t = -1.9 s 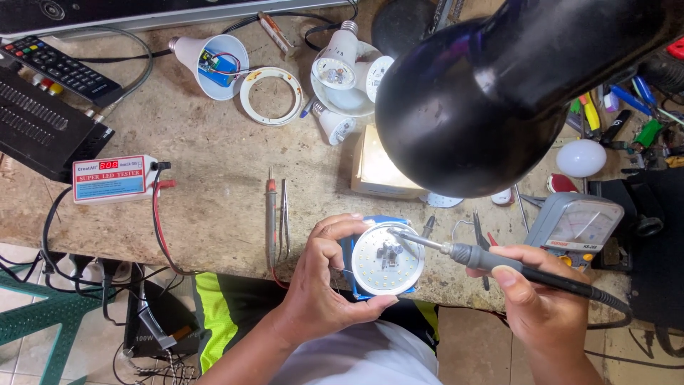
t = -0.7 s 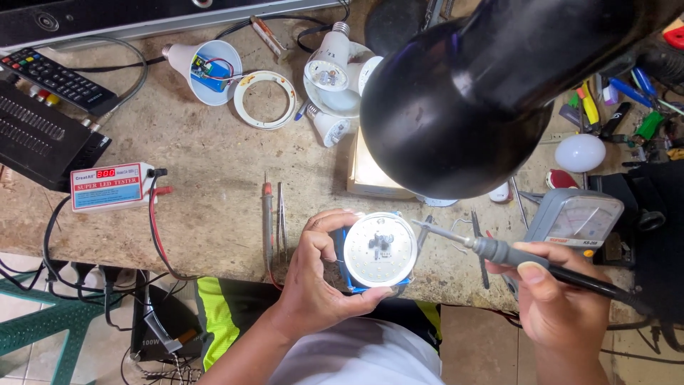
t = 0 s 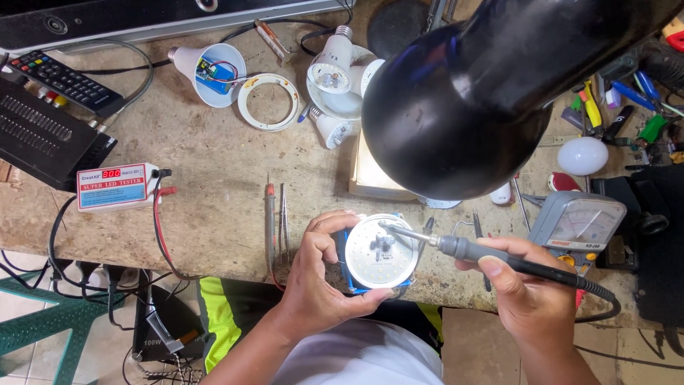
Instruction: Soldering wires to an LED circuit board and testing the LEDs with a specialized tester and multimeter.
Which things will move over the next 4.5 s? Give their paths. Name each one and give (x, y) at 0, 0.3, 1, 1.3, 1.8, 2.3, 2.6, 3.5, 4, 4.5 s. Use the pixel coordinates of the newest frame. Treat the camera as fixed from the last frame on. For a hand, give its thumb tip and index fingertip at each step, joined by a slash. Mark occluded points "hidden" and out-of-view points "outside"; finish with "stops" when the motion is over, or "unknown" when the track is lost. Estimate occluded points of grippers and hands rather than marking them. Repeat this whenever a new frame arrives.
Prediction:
round white LED bulb board in blue holder: (381, 253) (379, 253) (378, 252) (379, 252) (383, 248) (347, 237) (334, 231) (357, 240) (361, 243) (365, 243)
grey soldering iron: (483, 253) (484, 254) (482, 254) (502, 255) (531, 264) outside outside outside outside outside
left hand: (387, 289)/(333, 257) (387, 289)/(333, 257) (387, 288)/(332, 256) (388, 288)/(333, 256) (385, 285)/(324, 256) (350, 273)/(296, 239) (340, 261)/(284, 220) (356, 269)/(310, 249) (361, 274)/(311, 251) (366, 277)/(313, 251)
right hand: (487, 264)/(484, 244) (490, 263)/(485, 245) (491, 265)/(485, 246) (513, 263)/(508, 247) (553, 275)/(534, 260) outside (652, 327)/(665, 316) (672, 328)/outside outside/(674, 318) outside

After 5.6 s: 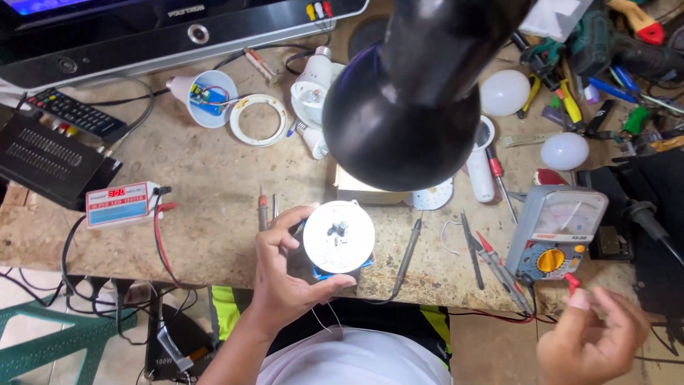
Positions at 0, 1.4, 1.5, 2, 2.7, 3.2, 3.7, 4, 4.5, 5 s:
round white LED bulb board in blue holder: (339, 240) (328, 232) (317, 228) (262, 187) (253, 189) stops
grey test probe with red tip and lead: (263, 214) (253, 228) (258, 229) (178, 243) (312, 273) (341, 272) (309, 244) (303, 246) (278, 265) (275, 264)
grey test probe with black tip and lead: (407, 256) (407, 256) (407, 256) (407, 256) (408, 262) (430, 270) (471, 192) (434, 189) (429, 208) (457, 215)
small cardboard box marked 1AB: (367, 187) (367, 187) (367, 187) (367, 187) (367, 187) (367, 187) (367, 187) (373, 185) (369, 198) (365, 203)
left hand: (350, 280)/(292, 245) (264, 256)/(251, 245) (257, 258)/(244, 241) (204, 277)/(182, 275) (329, 312)/(333, 295) (356, 296)/(360, 267) (314, 257)/(316, 223) (312, 246)/(310, 225) (291, 263)/(287, 246) (296, 257)/(286, 254)
right hand: (579, 293)/(596, 289) (331, 275)/(353, 241) (321, 269)/(340, 232) (283, 230)/(294, 197) (432, 273)/(405, 260) (430, 278)/(431, 270) (440, 189)/(447, 162) (383, 200)/(408, 134) (382, 232)/(412, 187) (447, 221)/(446, 180)

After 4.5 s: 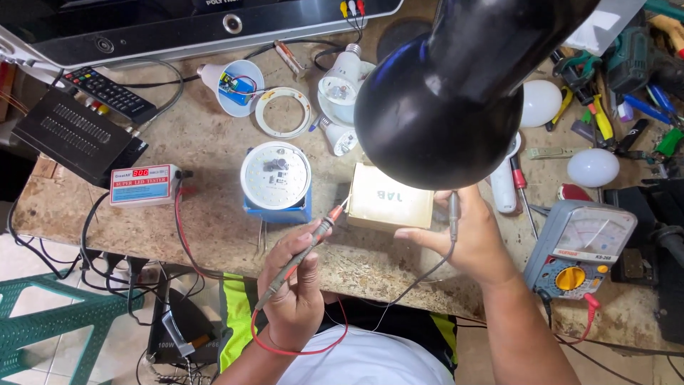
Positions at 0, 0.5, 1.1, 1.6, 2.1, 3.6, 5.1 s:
grey test probe with black tip and lead: (453, 214) (484, 222) (436, 269) (428, 268) (427, 268) (421, 261) (420, 262)
left hand: (310, 256)/(308, 240) (316, 251)/(307, 247) (336, 241)/(334, 230) (338, 241)/(335, 231) (338, 242)/(335, 232) (331, 239)/(330, 230) (331, 241)/(330, 231)
right hand: (402, 234)/(437, 191) (475, 227)/(476, 185) (406, 250)/(413, 240) (399, 247)/(402, 239) (398, 247)/(402, 239) (393, 245)/(398, 232) (392, 245)/(397, 234)

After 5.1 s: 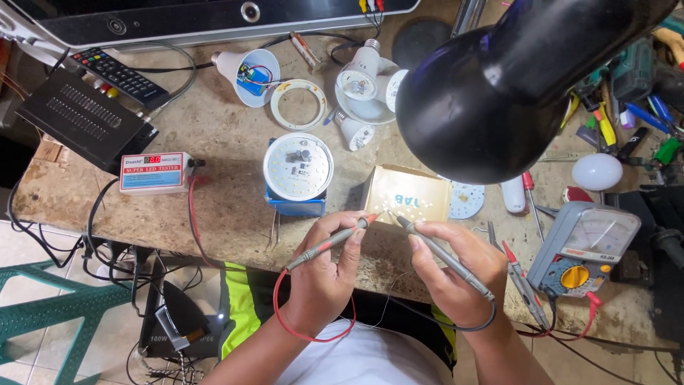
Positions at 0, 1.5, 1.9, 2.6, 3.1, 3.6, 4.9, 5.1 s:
grey test probe with red tip and lead: (330, 243) (330, 241) (317, 296) (261, 240) (248, 204) stops
grey test probe with black tip and lead: (446, 257) (453, 257) (406, 302) (341, 246) (342, 255) stops
left hand: (356, 233)/(355, 224) (357, 232)/(354, 226) (333, 274)/(332, 266) (248, 233)/(257, 215) (226, 244)/(253, 224) (221, 243)/(249, 226) (279, 223)/(265, 232) (277, 223)/(262, 230)
right hand: (415, 240)/(421, 229) (422, 238)/(426, 228) (392, 294)/(390, 283) (367, 271)/(338, 238) (378, 291)/(368, 277) (493, 265)/(501, 261) (445, 277)/(448, 267) (443, 277)/(446, 270)

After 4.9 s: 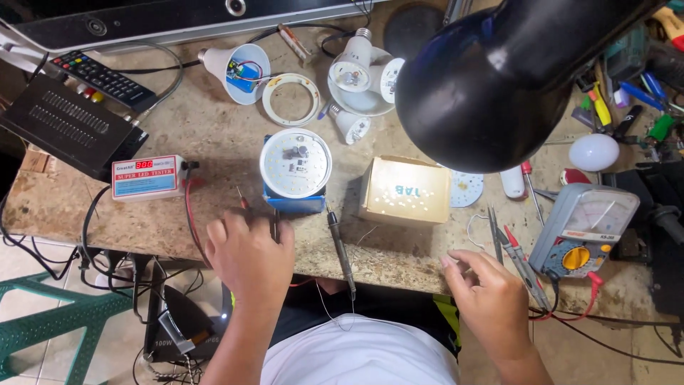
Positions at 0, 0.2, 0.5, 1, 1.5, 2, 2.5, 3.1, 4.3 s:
curved metal tweezers: (276, 226) (273, 223) (253, 216) (331, 321) (420, 246) (431, 219) (422, 215) (419, 213) (481, 217)
left hand: (278, 222)/(264, 232) (275, 222)/(261, 230) (246, 232)/(240, 238) (338, 318)/(330, 313) (375, 285)/(358, 247) (320, 255)/(300, 231) (312, 252)/(301, 239) (309, 250)/(300, 238) (394, 220)/(392, 154)
right hand: (447, 266)/(450, 256) (446, 266)/(449, 259) (437, 272)/(439, 264) (364, 330)/(359, 304) (438, 268)/(439, 247) (445, 247)/(442, 214) (441, 235)/(436, 206) (436, 230)/(432, 206) (498, 239)/(495, 214)

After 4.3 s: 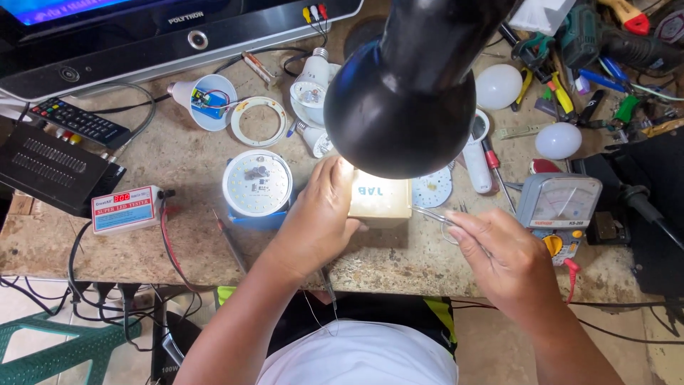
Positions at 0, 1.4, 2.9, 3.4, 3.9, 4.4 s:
round white LED bulb board in blue holder: (258, 187) (255, 186) (387, 243) (387, 240) stops
small cardboard box marked 1AB: (376, 196) (352, 174) stops
curved metal tweezers: (436, 217) (437, 220) (421, 227) stops
left hand: (362, 227)/(351, 164) (290, 210)/(191, 192) (408, 285)/(348, 243) (409, 292)/(344, 232) (400, 274)/(350, 215) (404, 273)/(351, 219)
right hand: (455, 236)/(449, 212) (457, 240)/(453, 219) (446, 242)/(438, 220) (447, 242)/(438, 220) (447, 247)/(442, 228) (449, 246)/(444, 227)

